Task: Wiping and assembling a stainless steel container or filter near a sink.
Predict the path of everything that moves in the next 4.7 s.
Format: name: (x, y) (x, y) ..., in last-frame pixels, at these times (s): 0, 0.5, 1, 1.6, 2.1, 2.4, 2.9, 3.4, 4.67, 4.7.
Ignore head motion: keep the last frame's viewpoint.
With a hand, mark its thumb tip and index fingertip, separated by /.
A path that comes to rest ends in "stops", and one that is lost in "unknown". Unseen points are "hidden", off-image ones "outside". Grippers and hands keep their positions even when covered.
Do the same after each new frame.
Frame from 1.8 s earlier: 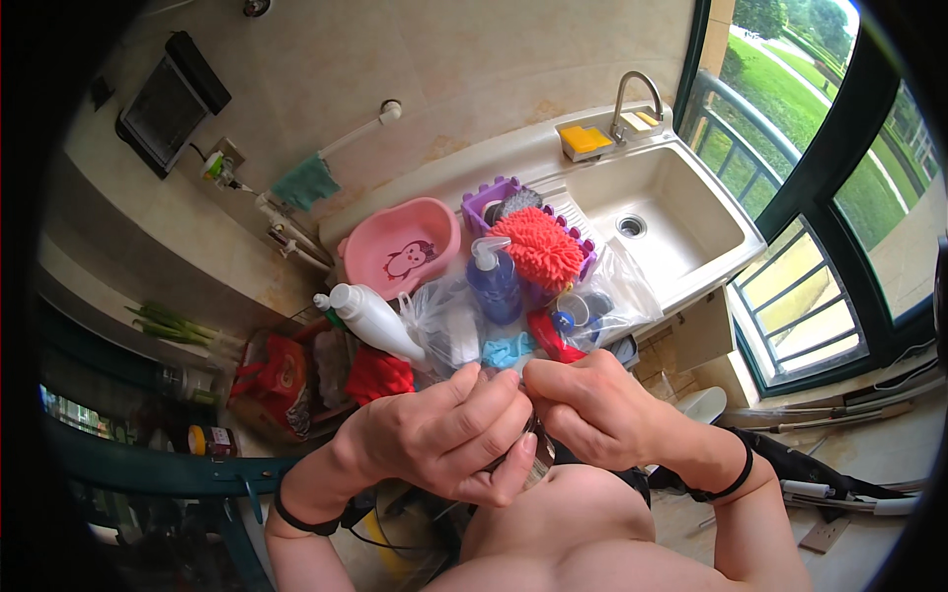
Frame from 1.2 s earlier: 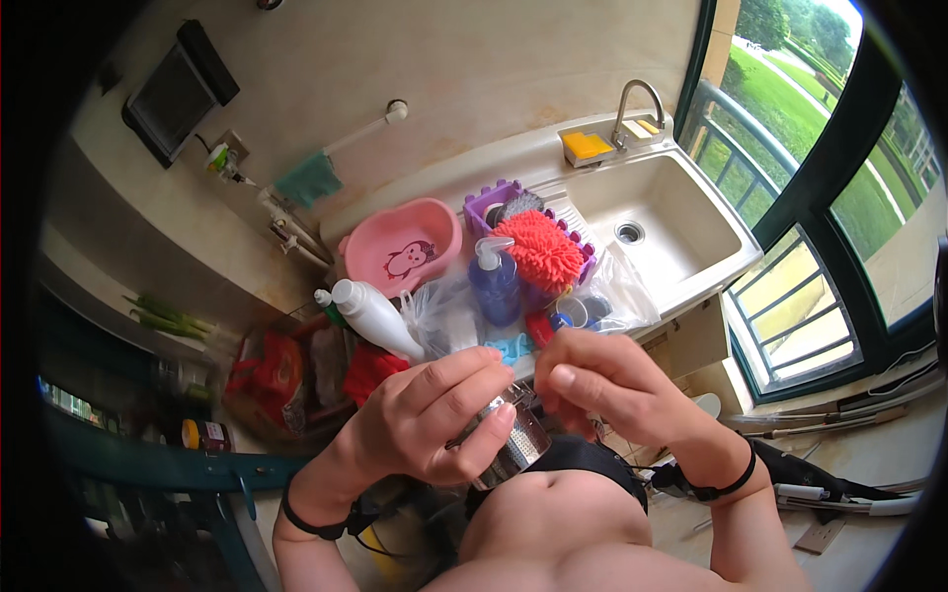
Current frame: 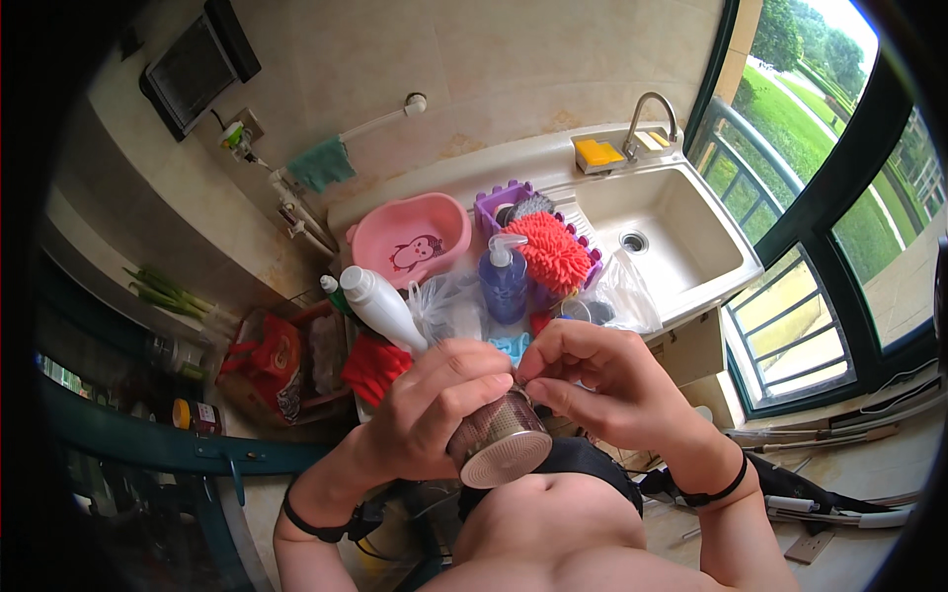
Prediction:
stainless steel mesh filter canister: (498, 435) (486, 421) (479, 406) (476, 407) (475, 409) (479, 409) (471, 402) (470, 399) stops
left hand: (518, 429)/(507, 377) (520, 465)/(502, 358) (502, 482)/(512, 372) (468, 479)/(533, 366) (445, 463)/(533, 377) (446, 465)/(534, 370) (435, 460)/(529, 367) (413, 429)/(525, 368) (404, 368)/(508, 349) (410, 372)/(508, 350)
right hand: (533, 387)/(524, 372) (541, 376)/(533, 370) (549, 388)/(547, 383) (552, 387)/(543, 392) (557, 406)/(539, 395) (556, 404)/(538, 403) (549, 389)/(541, 383) (558, 392)/(533, 386) (541, 392)/(526, 372) (543, 391)/(526, 372)

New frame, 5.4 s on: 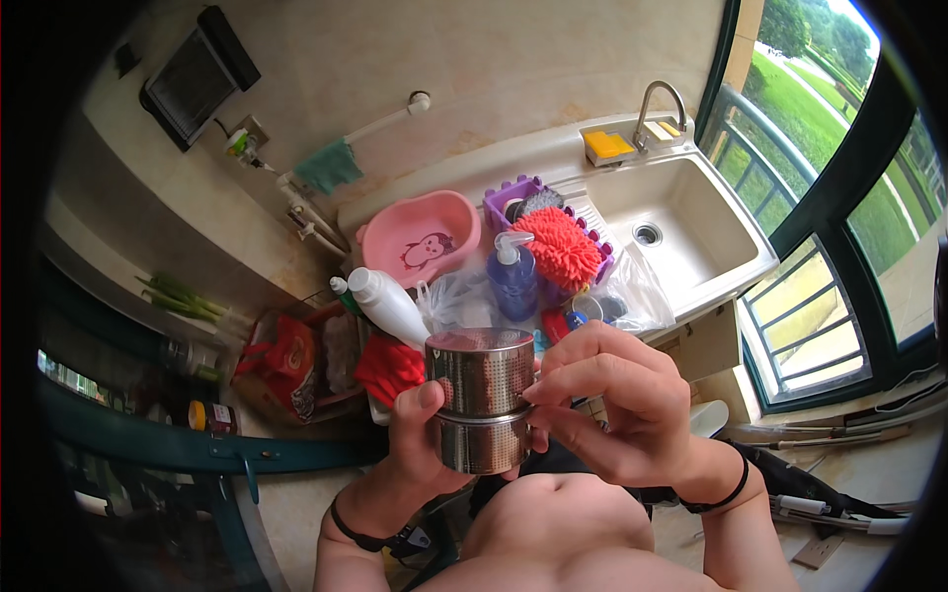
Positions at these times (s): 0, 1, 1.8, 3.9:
left hand: (407, 380)/(524, 355) (415, 357)/(527, 351) (441, 404)/(530, 353) (467, 383)/(529, 358)
right hand: (539, 410)/(537, 390) (541, 401)/(531, 391) (548, 409)/(547, 388) (546, 394)/(555, 378)

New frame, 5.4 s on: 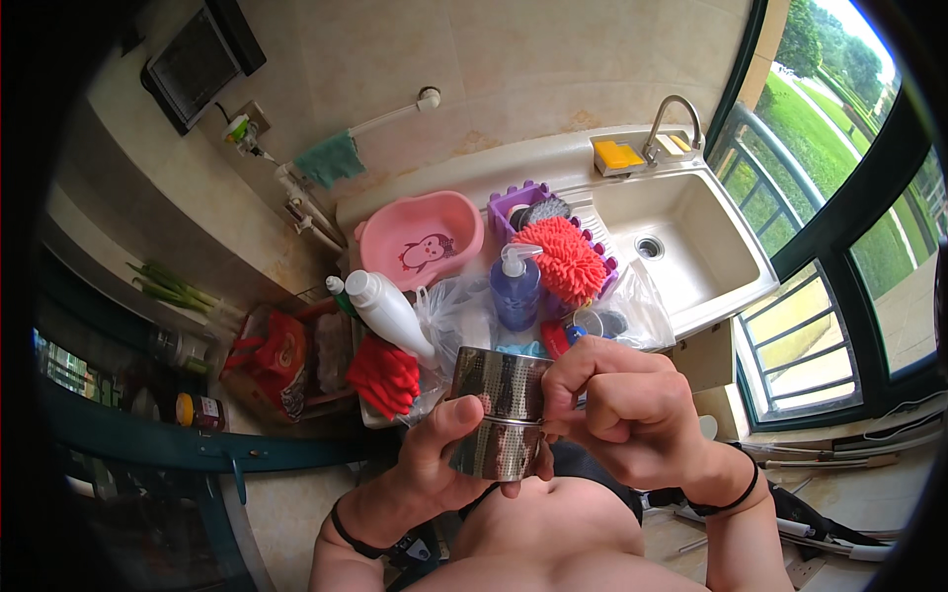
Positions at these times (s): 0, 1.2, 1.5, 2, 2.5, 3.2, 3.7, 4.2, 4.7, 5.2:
stainless steel mesh filter canister: (499, 413) (492, 425) (490, 424) (486, 422) (494, 397) (480, 401) (496, 407) (502, 404) (500, 410) (504, 402)
left hand: (453, 385)/(544, 389) (492, 477)/(532, 380) (484, 467)/(530, 377) (469, 463)/(526, 355) (449, 402)/(511, 343) (467, 449)/(496, 342) (419, 389)/(515, 350) (433, 385)/(518, 355) (424, 388)/(520, 357) (476, 419)/(513, 349)
right hand: (551, 424)/(624, 424) (575, 433)/(596, 435) (563, 437)/(553, 426) (562, 439)/(571, 411) (548, 423)/(562, 414) (548, 420)/(556, 415) (552, 423)/(557, 415) (556, 424)/(555, 415) (555, 434)/(560, 421) (557, 421)/(563, 411)

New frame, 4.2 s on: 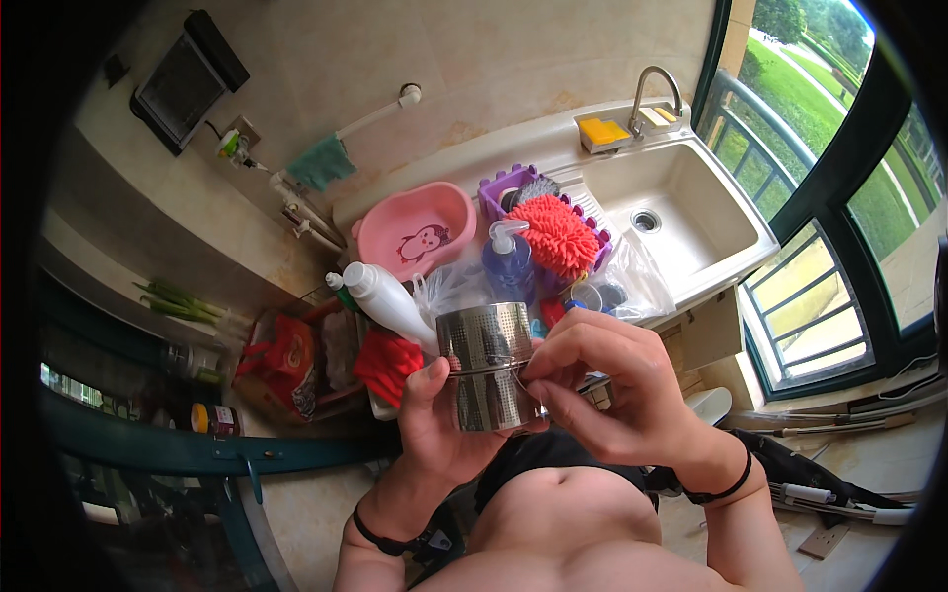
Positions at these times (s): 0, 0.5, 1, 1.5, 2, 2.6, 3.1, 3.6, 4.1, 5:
stainless steel mesh filter canister: (489, 367) (486, 372) (490, 364) (491, 361) (487, 365) (495, 380) (506, 391) (485, 367) (427, 381) (392, 413)
small light blue cloth: (538, 330) (538, 330) (538, 330) (538, 330) (538, 330) (538, 330) (538, 330) (538, 330) (538, 330) (497, 353)
left hand: (422, 353)/(506, 321) (413, 356)/(506, 321) (462, 380)/(500, 316) (498, 380)/(502, 305) (496, 390)/(484, 303) (487, 379)/(508, 322) (492, 385)/(531, 335) (487, 397)/(494, 309) (450, 417)/(434, 335) (459, 436)/(369, 366)
right hand: (543, 382)/(539, 371) (543, 393)/(544, 377) (546, 381)/(547, 367) (551, 374)/(558, 363) (549, 386)/(551, 372) (558, 394)/(558, 378) (563, 399)/(560, 386) (576, 372)/(580, 350) (581, 329)/(590, 333) (509, 328)/(509, 323)

